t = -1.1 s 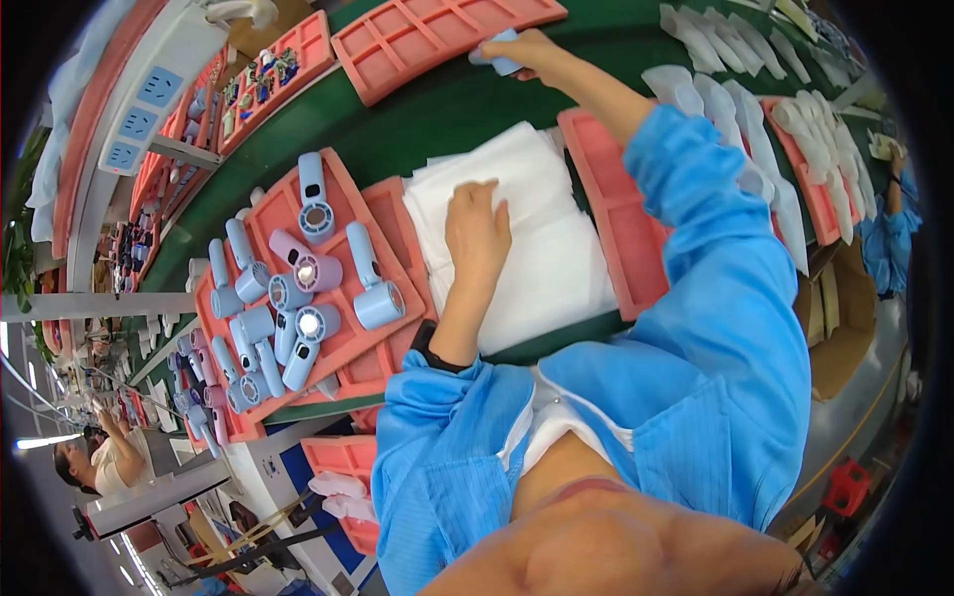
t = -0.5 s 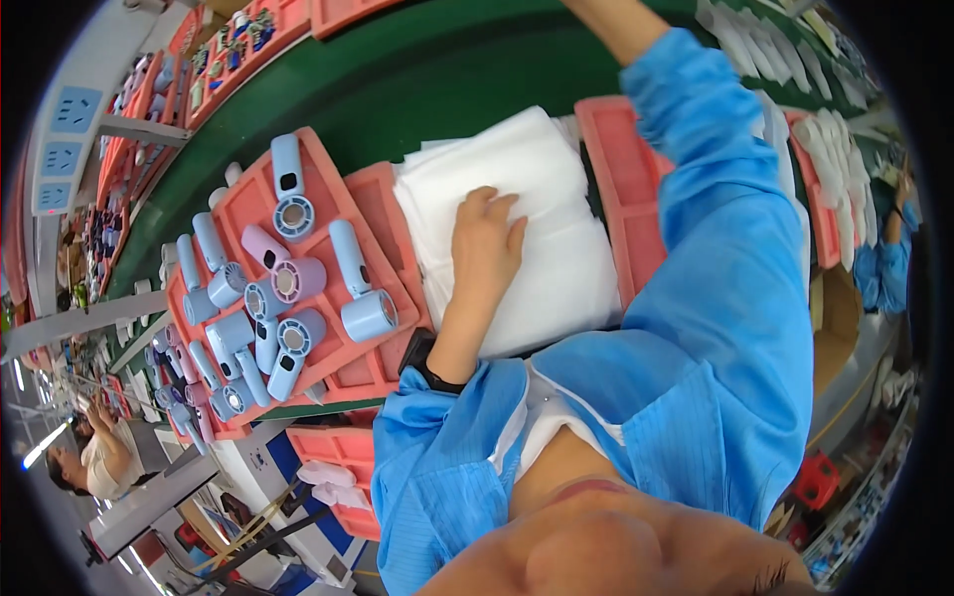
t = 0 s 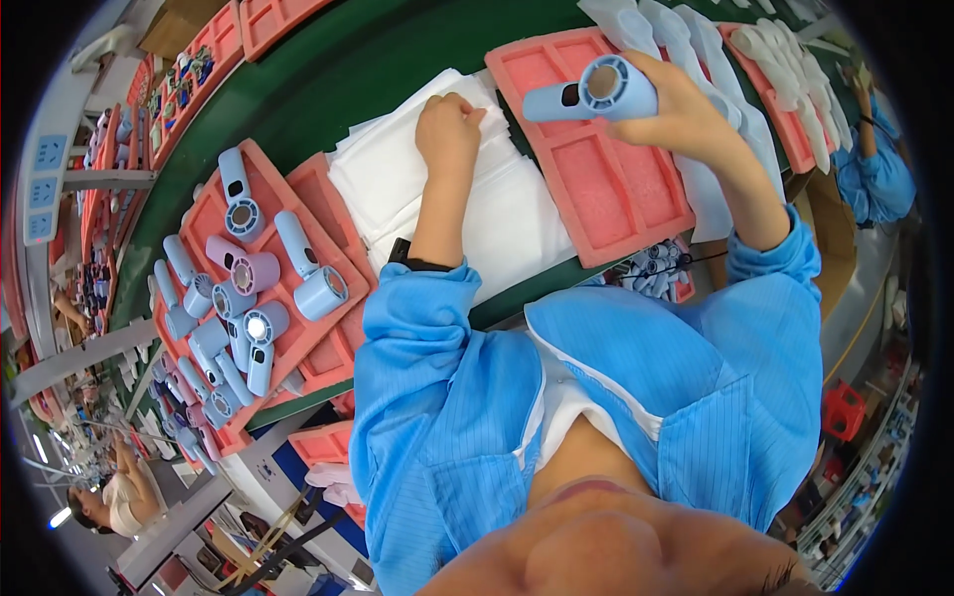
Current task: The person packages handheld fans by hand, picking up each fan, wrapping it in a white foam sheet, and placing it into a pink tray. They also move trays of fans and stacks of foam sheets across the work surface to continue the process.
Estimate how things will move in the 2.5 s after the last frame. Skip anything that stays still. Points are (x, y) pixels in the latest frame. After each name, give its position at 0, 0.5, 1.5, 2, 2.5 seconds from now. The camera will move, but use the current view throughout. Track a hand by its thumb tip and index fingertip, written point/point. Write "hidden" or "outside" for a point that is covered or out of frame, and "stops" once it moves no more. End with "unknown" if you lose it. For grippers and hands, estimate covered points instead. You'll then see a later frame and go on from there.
light blue handheld fan: (599, 92) (553, 143) (512, 170) (528, 161) (565, 19)
white foam wrapping sleeve: (413, 146) (464, 117) (518, 150) (518, 151) (561, 16)
left hand: (475, 114)/(464, 111) (475, 138)/(472, 135) (543, 272)/(512, 214) (548, 208)/(507, 205) (464, 91)/(442, 83)
right hand: (614, 127)/(602, 75) (552, 186)/(556, 116) (526, 223)/(530, 167) (541, 190)/(573, 143) (576, 58)/(592, 44)

